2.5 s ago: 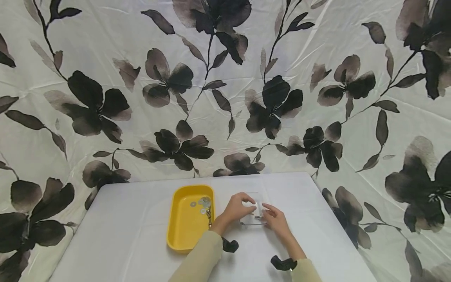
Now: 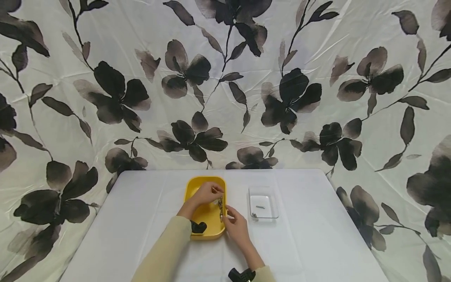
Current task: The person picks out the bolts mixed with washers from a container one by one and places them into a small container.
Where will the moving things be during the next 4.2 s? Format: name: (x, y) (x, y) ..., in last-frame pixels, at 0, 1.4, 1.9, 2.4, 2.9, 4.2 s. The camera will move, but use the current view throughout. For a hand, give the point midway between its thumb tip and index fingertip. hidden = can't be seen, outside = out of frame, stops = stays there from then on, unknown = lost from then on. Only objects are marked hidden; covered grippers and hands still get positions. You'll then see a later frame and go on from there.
left hand: (217, 193) (213, 200) (213, 202) (214, 204) (213, 202) (215, 197)

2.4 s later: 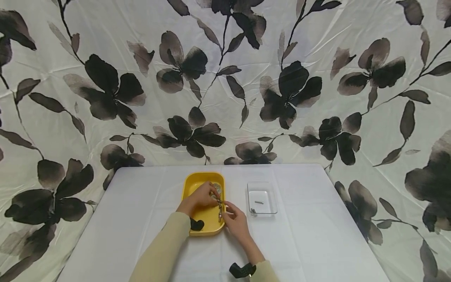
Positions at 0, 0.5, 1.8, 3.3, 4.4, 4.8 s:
small silver bolt: (216, 198) (215, 197) (219, 194) (227, 198) (247, 199) (253, 199)
left hand: (212, 201) (212, 199) (213, 194) (221, 198) (240, 199) (246, 199)
right hand: (217, 206) (217, 206) (217, 206) (265, 189) (267, 196) (266, 196)

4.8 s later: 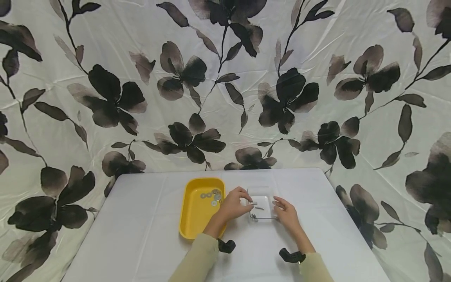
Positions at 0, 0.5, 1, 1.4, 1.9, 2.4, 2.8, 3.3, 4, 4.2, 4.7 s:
small silver bolt: (254, 204) (261, 203) (264, 202) hidden hidden hidden hidden hidden hidden hidden hidden
left hand: (246, 203) (252, 203) (256, 202) (257, 202) (254, 201) (240, 192) (226, 188) (214, 187) (213, 196) (214, 198) (215, 202)
right hand: (267, 200) (267, 200) (267, 201) (267, 201) (267, 201) (265, 197) (247, 192) (224, 201) (217, 209) stops

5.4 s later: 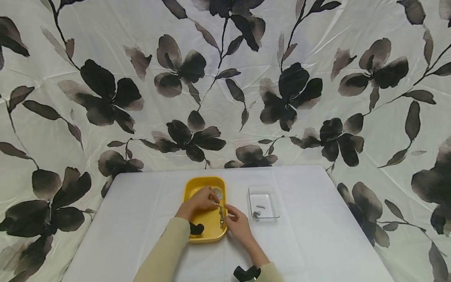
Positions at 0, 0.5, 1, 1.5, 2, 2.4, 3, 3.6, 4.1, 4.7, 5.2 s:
small silver bolt: (219, 205) (218, 203) (219, 197) (218, 197) (225, 200) (236, 201) (248, 203) (258, 205) (264, 202) (267, 199) hidden
left hand: (212, 205) (211, 202) (211, 196) (210, 196) (218, 199) (227, 201) (239, 203) (249, 203) (255, 201) (258, 198) (256, 197)
right hand: (218, 209) (219, 209) (218, 209) (218, 209) (223, 205) (245, 195) (268, 193) (269, 201) stops

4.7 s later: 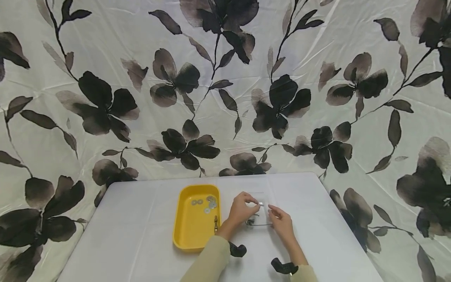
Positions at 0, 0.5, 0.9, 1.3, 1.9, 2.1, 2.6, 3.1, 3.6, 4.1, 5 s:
small silver bolt: hidden hidden hidden hidden (215, 219) (215, 219) (215, 219) (215, 218) (210, 212) (211, 209) (211, 208)
left hand: (252, 204) (250, 203) (247, 202) (235, 198) (219, 191) (216, 191) (209, 199) (209, 213) (207, 213) (206, 208) (204, 208)
right hand: (262, 208) (262, 208) (262, 208) (257, 202) (224, 201) (218, 210) (213, 219) stops

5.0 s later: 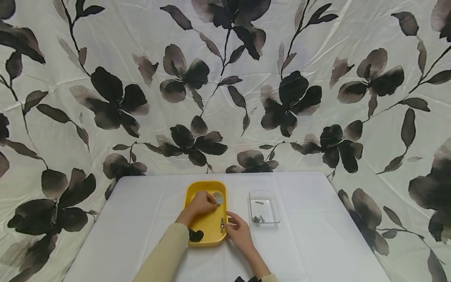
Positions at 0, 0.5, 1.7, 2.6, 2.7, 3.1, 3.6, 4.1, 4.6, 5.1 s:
small silver bolt: (218, 204) (220, 200) (226, 199) (236, 203) (237, 203) (244, 206) (251, 203) (255, 205) (263, 204) (266, 205)
left hand: (211, 204) (212, 199) (219, 199) (228, 203) (229, 203) (236, 204) (243, 203) (247, 203) (254, 204) (257, 203)
right hand: (220, 216) (219, 216) (225, 212) (270, 201) (272, 200) (272, 203) (270, 204) stops

